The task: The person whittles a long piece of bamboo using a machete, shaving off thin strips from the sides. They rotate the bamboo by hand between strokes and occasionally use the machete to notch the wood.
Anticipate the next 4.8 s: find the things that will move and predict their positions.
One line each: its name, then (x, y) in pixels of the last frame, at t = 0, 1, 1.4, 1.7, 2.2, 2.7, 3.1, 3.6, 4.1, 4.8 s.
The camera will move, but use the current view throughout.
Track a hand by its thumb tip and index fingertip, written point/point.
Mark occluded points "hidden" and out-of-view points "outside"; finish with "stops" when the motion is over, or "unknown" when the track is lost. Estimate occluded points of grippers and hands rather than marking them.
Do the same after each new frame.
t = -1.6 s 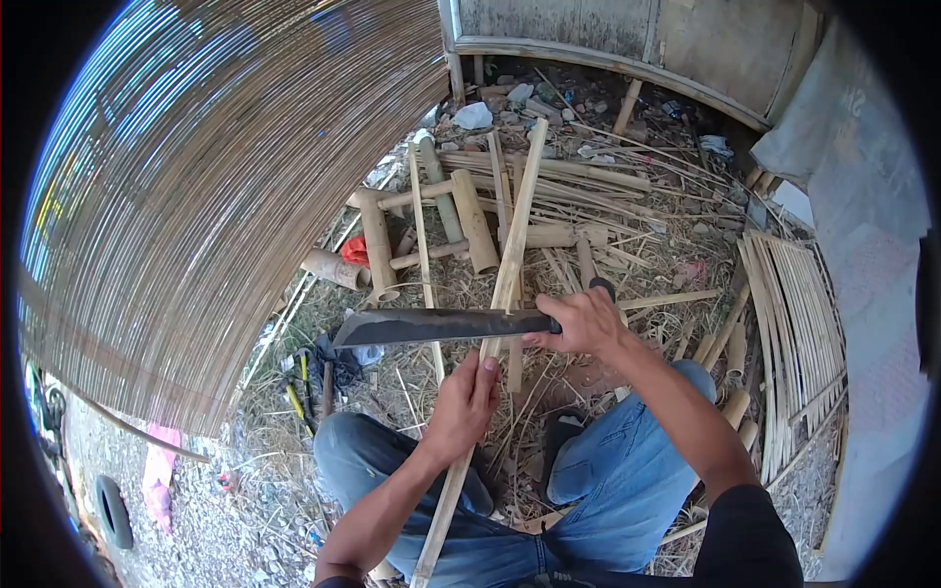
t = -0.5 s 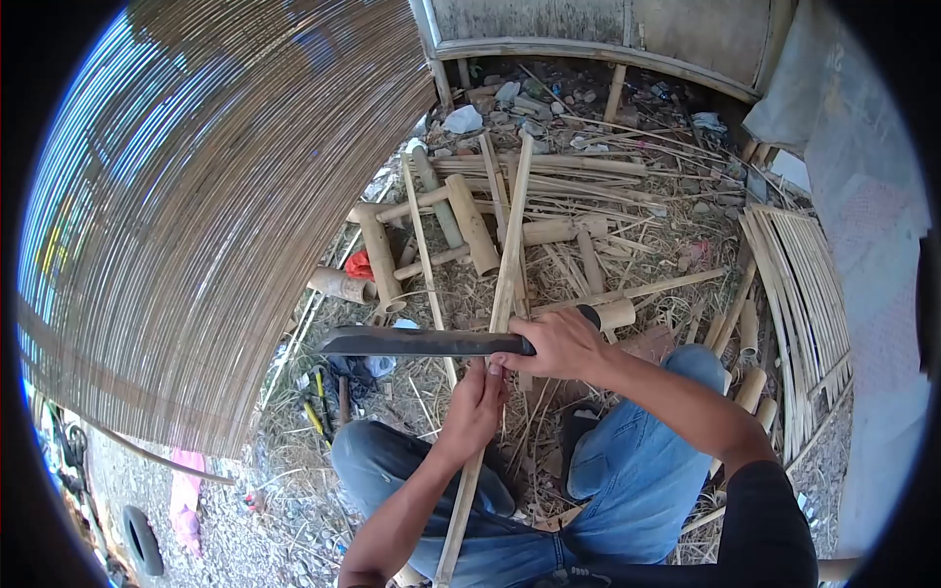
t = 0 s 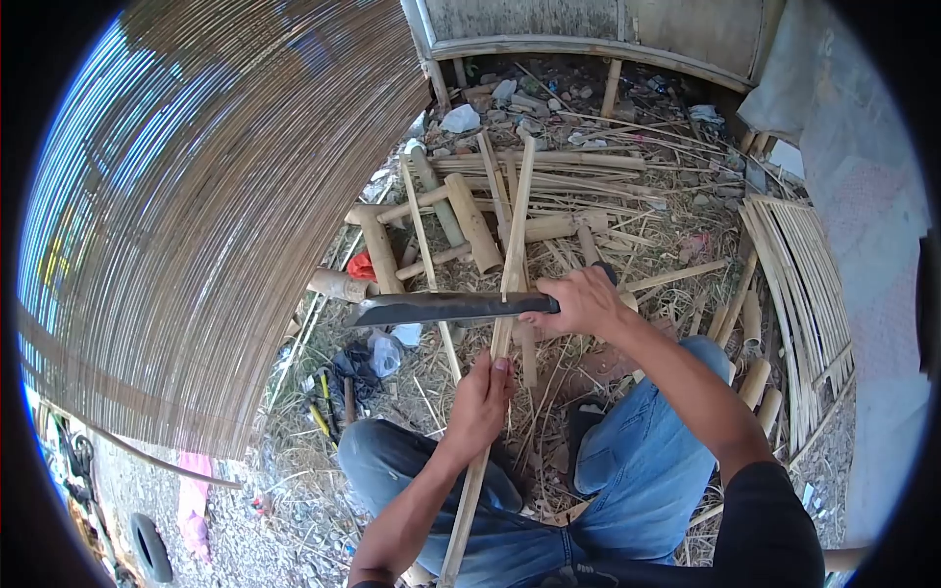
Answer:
machete with black handle: (482, 304) (472, 330) (458, 361) (465, 337) (461, 348) (471, 297) (453, 358) (476, 288) (460, 354) (456, 360)
long pointed bamboo strip: (498, 350) (492, 355) (491, 338) (491, 320) (486, 328) (486, 337) stops
right hand: (521, 323)/(550, 302) (515, 347)/(548, 323) (505, 364)/(534, 333) (504, 352)/(533, 332) (499, 364)/(530, 338) (511, 323)/(543, 312) (500, 370)/(530, 337) (517, 313)/(548, 304) (505, 370)/(532, 341) (503, 372)/(534, 343)

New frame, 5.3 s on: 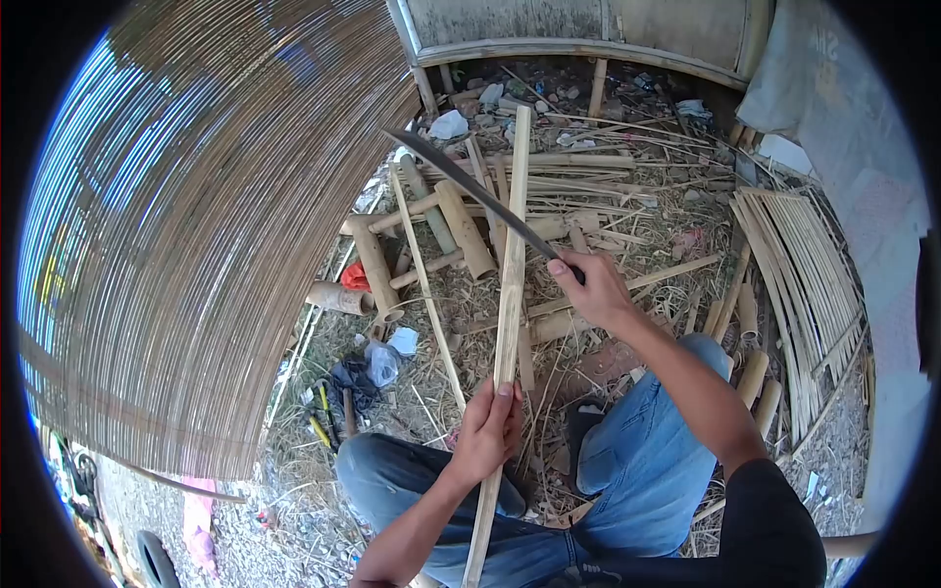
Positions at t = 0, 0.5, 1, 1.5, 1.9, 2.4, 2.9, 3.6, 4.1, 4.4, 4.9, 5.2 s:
machete with black handle: (500, 210) (470, 315) (650, 152) (469, 289) (467, 323) (466, 297) (475, 285) (506, 231) (617, 195) (632, 195) (628, 193) (643, 206)
long pointed bamboo strip: (507, 341) (492, 349) (466, 348) (495, 351) (493, 362) (493, 358) (494, 359) (501, 361) (505, 355) (509, 349) (556, 359) (537, 322)
left hand: (506, 386)/(518, 400) (494, 381)/(504, 401) (462, 393)/(476, 413) (497, 388)/(509, 409) (493, 393)/(503, 417) (493, 393)/(501, 416) (493, 394)/(499, 419) (495, 398)/(503, 425) (497, 402)/(506, 424) (493, 394)/(508, 424) (535, 439)/(537, 443) (469, 432)/(462, 406)
right hand: (546, 264)/(559, 275) (518, 330)/(550, 306) (633, 183)/(627, 209) (519, 311)/(551, 314) (503, 345)/(538, 319) (507, 330)/(540, 314) (510, 326)/(544, 309) (529, 277)/(553, 273) (616, 192)/(611, 233) (631, 197)/(611, 231) (601, 212)/(579, 220) (615, 204)/(601, 213)

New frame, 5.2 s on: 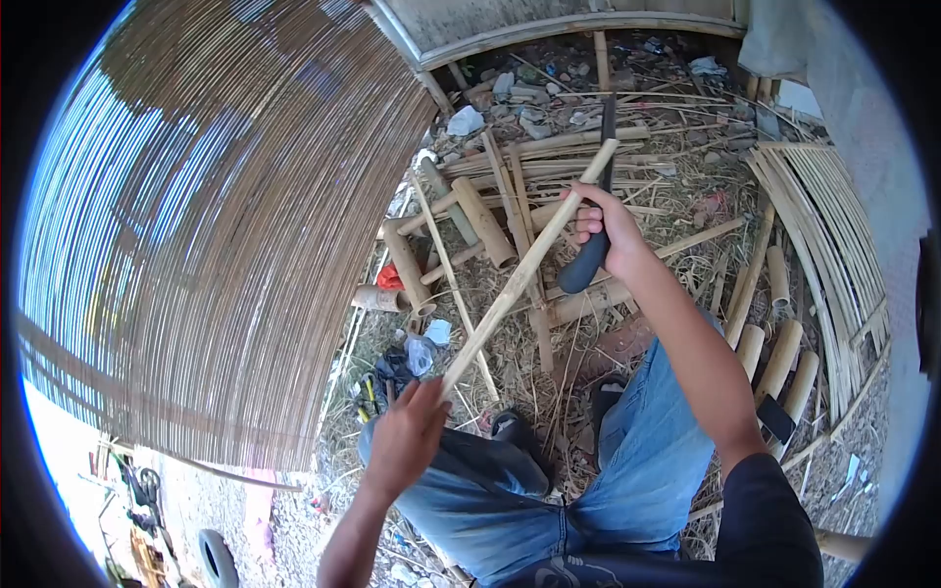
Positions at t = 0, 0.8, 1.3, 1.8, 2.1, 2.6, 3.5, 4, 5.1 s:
machete with black handle: (606, 179) (637, 208) (662, 203) (674, 198) (679, 183) (679, 179) (655, 171) (636, 163) (558, 166)
long pointed bamboo strip: (500, 306) (404, 252) (419, 262) (399, 256) (396, 248) (482, 232) (458, 254) (403, 291) (473, 256)
left hand: (445, 406)/(440, 384) (379, 260)/(382, 225) (393, 275)/(386, 237) (339, 283)/(282, 260) (322, 289)/(245, 299) (250, 452)/(258, 450) (282, 375)/(288, 366) (454, 277)/(443, 254) (458, 276)/(472, 262)
right hand: (574, 183)/(564, 194) (657, 160)/(650, 162) (671, 163)/(663, 163) (690, 164)/(678, 162) (711, 159)/(689, 159) (722, 144)/(698, 148) (690, 137)/(669, 135) (657, 124)/(644, 129) (533, 146)/(535, 169)

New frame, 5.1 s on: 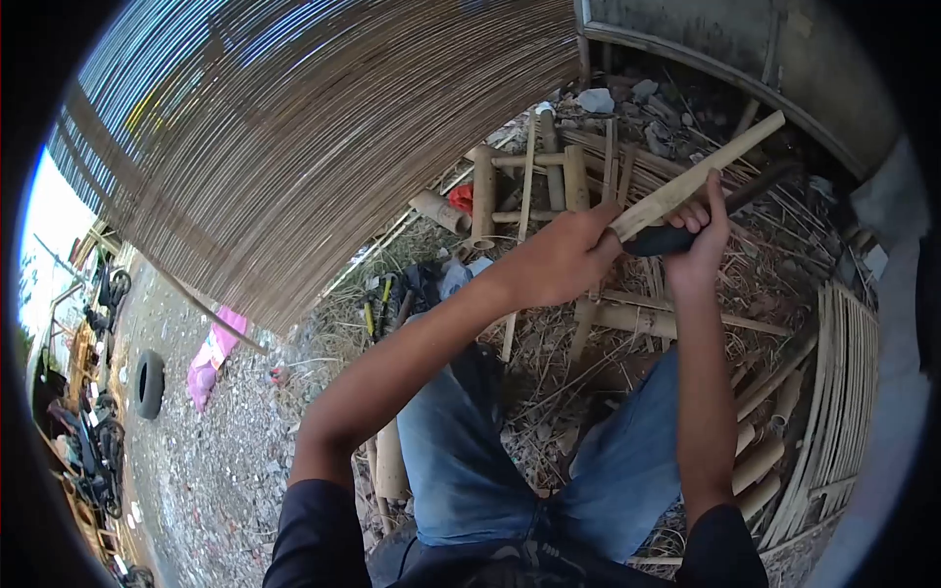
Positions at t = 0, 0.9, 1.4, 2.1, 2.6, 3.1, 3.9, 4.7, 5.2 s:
machete with black handle: (728, 203) (743, 203) (741, 212) (535, 266) (546, 227) (570, 212) (617, 187) (579, 235) (586, 249)
long pointed bamboo strip: (625, 228) (594, 299) (594, 315) (576, 257) (570, 265) (585, 261) (601, 249) (623, 231) (631, 232)
left hand: (617, 238)/(625, 233) (531, 352)/(544, 340) (531, 373)/(539, 390) (558, 287)/(565, 310) (551, 296)/(555, 327) (558, 309)/(560, 338) (560, 320)/(560, 349) (565, 327)/(559, 356) (567, 329)/(563, 356)
right hand: (719, 175)/(707, 192) (722, 171)/(719, 188) (740, 192)/(712, 194) (578, 306)/(605, 302) (588, 279)/(615, 273) (603, 274)/(626, 272) (635, 244)/(651, 248) (627, 272)/(647, 253) (636, 278)/(653, 262)

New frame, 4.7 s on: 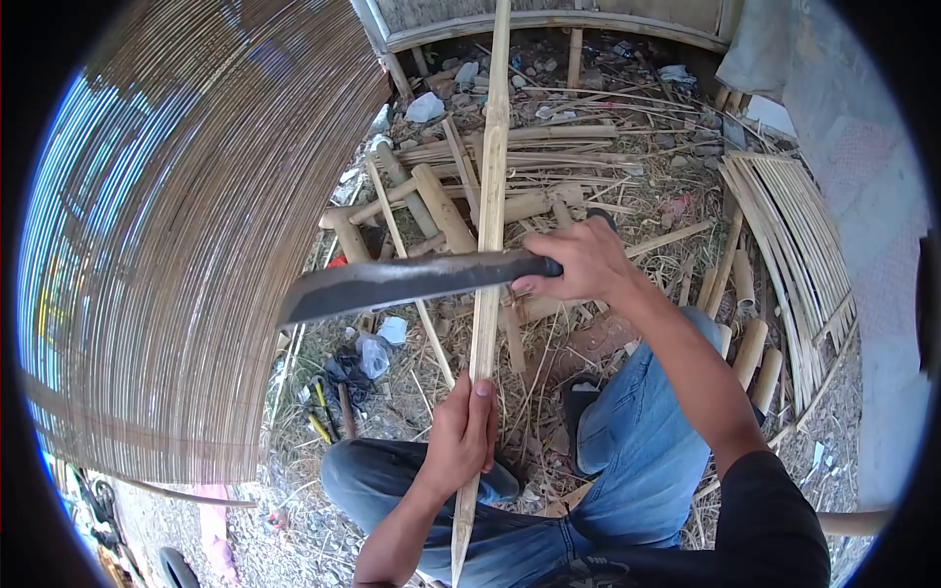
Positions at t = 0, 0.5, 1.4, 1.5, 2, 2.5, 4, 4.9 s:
machete with black handle: (448, 273) (462, 285) (448, 317) (446, 302) (501, 186) (512, 185) (415, 362) (413, 305)
long pointed bamboo strip: (490, 247) (499, 244) (494, 278) (494, 269) (477, 270) (496, 283) (448, 262) (458, 261)
left hand: (481, 381)/(493, 407) (483, 382)/(496, 407) (486, 376)/(489, 398) (484, 376)/(487, 398) (462, 363)/(488, 383) (492, 388)/(510, 390) (453, 371)/(471, 390) (453, 377)/(469, 402)
right hand: (516, 285)/(530, 249) (528, 287)/(540, 257) (498, 331)/(521, 308) (500, 321)/(520, 298) (531, 243)/(541, 278) (496, 251)/(503, 241) (475, 376)/(492, 337) (482, 323)/(499, 284)

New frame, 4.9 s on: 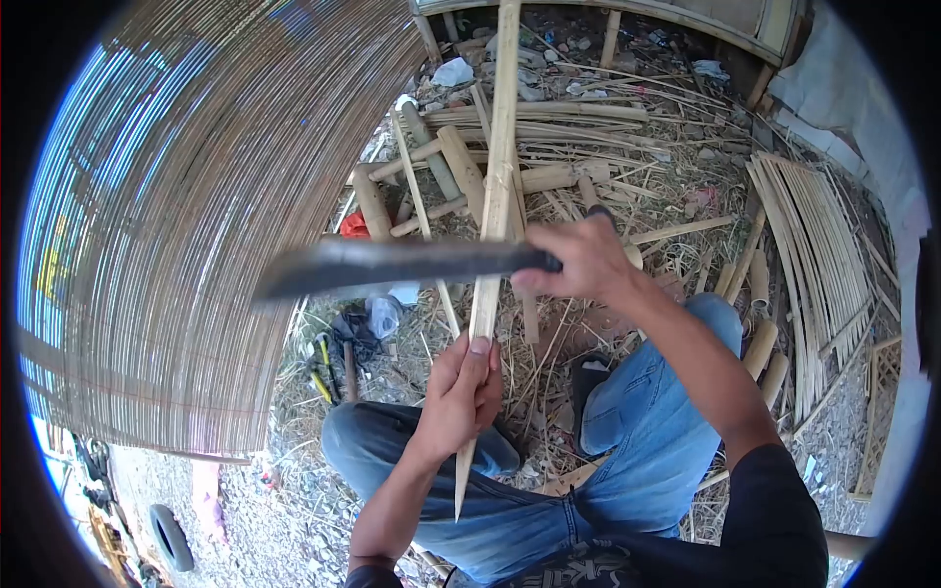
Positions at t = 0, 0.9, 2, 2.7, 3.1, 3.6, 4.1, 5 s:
machete with black handle: (441, 260) (460, 250) (472, 266) (537, 119) (541, 119) (568, 101) (582, 97) (585, 91)
long pointed bamboo strip: (496, 218) (515, 212) (534, 204) (546, 203) (556, 207) (566, 218) (564, 210) (563, 202)
left hand: (479, 339)/(493, 367) (490, 344)/(500, 368) (494, 350)/(504, 381) (497, 360)/(503, 384) (508, 353)/(508, 384) (513, 367)/(514, 393) (511, 368)/(515, 397) (504, 360)/(509, 389)
right hand: (514, 285)/(532, 247) (521, 277)/(546, 257) (552, 272)/(570, 236) (591, 180)/(609, 177) (580, 200)/(598, 186) (605, 171)/(619, 160) (618, 159)/(624, 158) (621, 152)/(627, 153)

